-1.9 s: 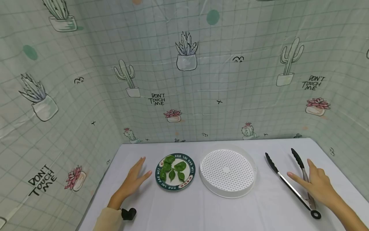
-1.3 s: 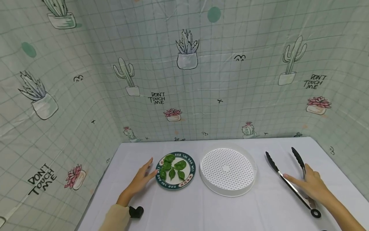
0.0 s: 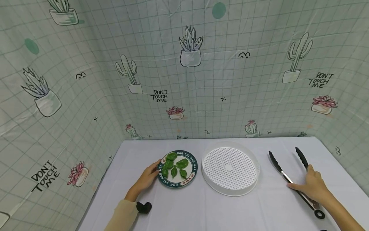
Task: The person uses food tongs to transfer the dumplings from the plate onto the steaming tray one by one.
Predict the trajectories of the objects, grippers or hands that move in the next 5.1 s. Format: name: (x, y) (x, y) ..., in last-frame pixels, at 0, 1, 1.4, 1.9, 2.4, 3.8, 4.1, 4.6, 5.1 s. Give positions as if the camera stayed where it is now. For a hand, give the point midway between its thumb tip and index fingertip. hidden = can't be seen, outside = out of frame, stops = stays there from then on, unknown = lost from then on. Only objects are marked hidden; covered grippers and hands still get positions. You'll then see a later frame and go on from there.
black-tipped metal tongs: (299, 181) (301, 179) (297, 180) (288, 182) (271, 187) (204, 197) (202, 194) (199, 192) (199, 191)
right hand: (299, 173) (300, 168) (294, 170) (284, 173) (266, 177) (203, 191) (200, 188) (198, 187) (197, 186)

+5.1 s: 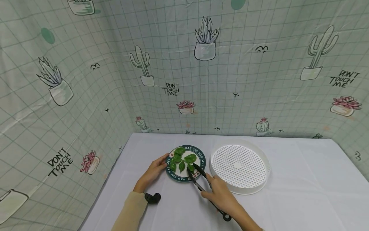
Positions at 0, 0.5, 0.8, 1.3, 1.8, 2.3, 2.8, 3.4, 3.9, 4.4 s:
black-tipped metal tongs: (206, 187) (207, 187) (207, 186) (211, 185) (225, 183) (238, 178) (246, 175) (245, 170) stops
small green leaf-like dumpling: (191, 168) (191, 167) (190, 165) (191, 160) (201, 157) (214, 153) (223, 151) stops
right hand: (205, 182) (205, 182) (205, 180) (208, 178) (220, 176) (234, 171) (241, 168) (241, 164) (239, 163) (242, 161)

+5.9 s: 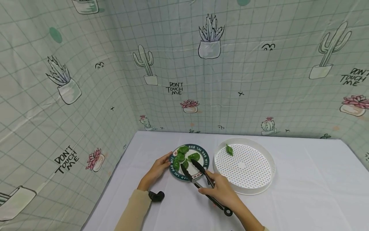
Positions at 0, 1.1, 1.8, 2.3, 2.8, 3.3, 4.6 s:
black-tipped metal tongs: (204, 184) (200, 185) (201, 184) (209, 182) (223, 185) (243, 186) (246, 178)
small green leaf-like dumpling: (186, 164) (186, 164) (185, 163) (189, 158) (198, 158) (217, 156) (224, 157)
right hand: (203, 178) (199, 179) (200, 178) (207, 176) (219, 177) (238, 177) (241, 171)

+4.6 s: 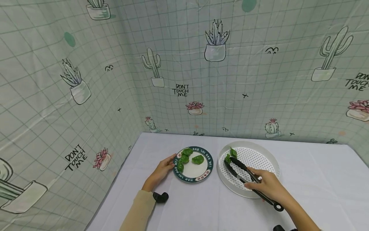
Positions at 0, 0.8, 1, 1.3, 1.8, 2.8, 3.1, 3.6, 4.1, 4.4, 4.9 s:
black-tipped metal tongs: (250, 181) (250, 180) (246, 178) (235, 180) (222, 181) (214, 182) (213, 181) (212, 179) (211, 176) stops
right hand: (245, 174) (246, 172) (242, 170) (231, 172) (219, 174) (213, 177) (212, 176) (212, 173) (210, 170) stops

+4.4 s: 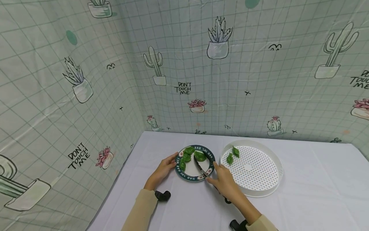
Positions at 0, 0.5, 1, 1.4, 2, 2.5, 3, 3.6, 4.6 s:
black-tipped metal tongs: (212, 175) (212, 174) (213, 178) (218, 179) (233, 185) (250, 192) (262, 193) (262, 191) (259, 190)
broad green leaf-like dumpling: (199, 156) (201, 157) (201, 160) (203, 159) (214, 160) (230, 163) (238, 167) (237, 169) (236, 171)
right hand: (211, 169) (211, 170) (211, 172) (216, 173) (229, 177) (246, 182) (256, 185) (254, 183) (253, 183)

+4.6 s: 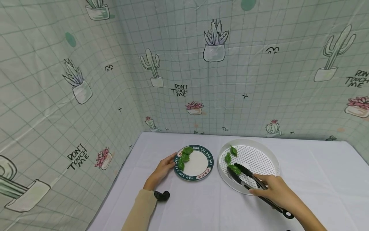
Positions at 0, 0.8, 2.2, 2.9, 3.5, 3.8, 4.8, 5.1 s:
black-tipped metal tongs: (257, 187) (258, 191) (205, 186) (196, 184) (194, 184) (195, 184) (213, 182) (227, 180)
green leaf-like dumpling: (181, 165) (181, 165) (181, 165) (181, 165) (181, 165) (181, 165) (192, 157) (206, 152)
right hand: (251, 181) (251, 184) (203, 181) (194, 180) (193, 180) (193, 180) (209, 177) (224, 174)

